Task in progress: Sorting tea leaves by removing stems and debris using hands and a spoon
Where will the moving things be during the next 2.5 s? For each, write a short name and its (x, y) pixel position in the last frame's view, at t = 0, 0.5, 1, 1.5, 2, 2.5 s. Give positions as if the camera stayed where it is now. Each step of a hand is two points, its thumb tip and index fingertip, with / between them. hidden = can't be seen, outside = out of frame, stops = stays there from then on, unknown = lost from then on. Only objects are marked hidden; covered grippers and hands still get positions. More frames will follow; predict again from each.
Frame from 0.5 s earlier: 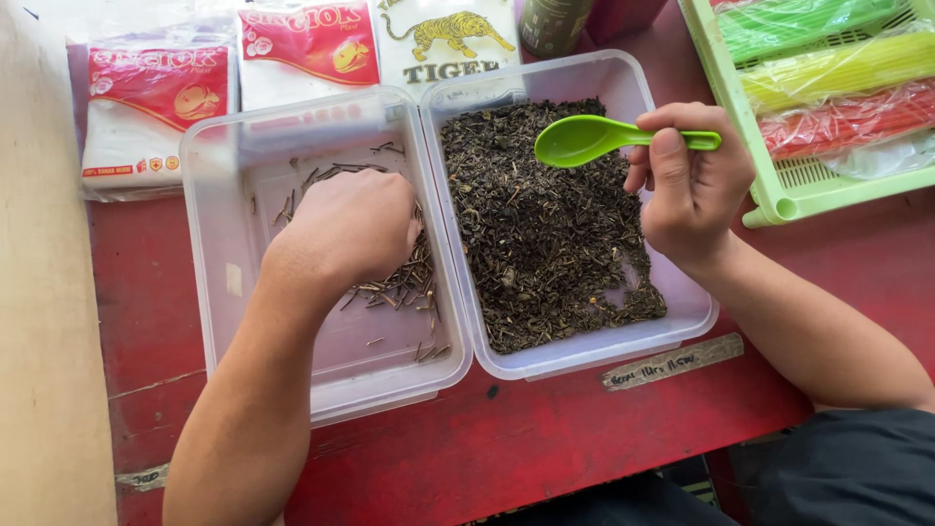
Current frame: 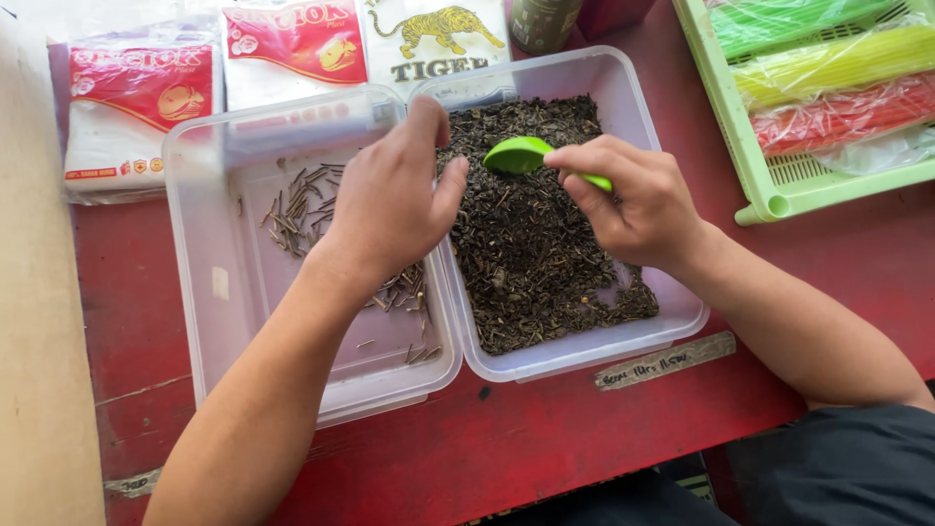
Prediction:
green plastic spoon: (541, 158) (575, 138) (561, 147) (580, 161) (586, 145) (553, 153)
left hand: (460, 160)/(439, 148) (472, 173)/(458, 166) (463, 171)/(462, 153) (467, 172)/(463, 157) (466, 171)/(462, 159) (461, 171)/(463, 149)
right hand: (570, 177)/(552, 162) (594, 148)/(578, 138) (582, 169)/(566, 154) (614, 173)/(592, 160) (612, 166)/(593, 149) (567, 177)/(551, 156)

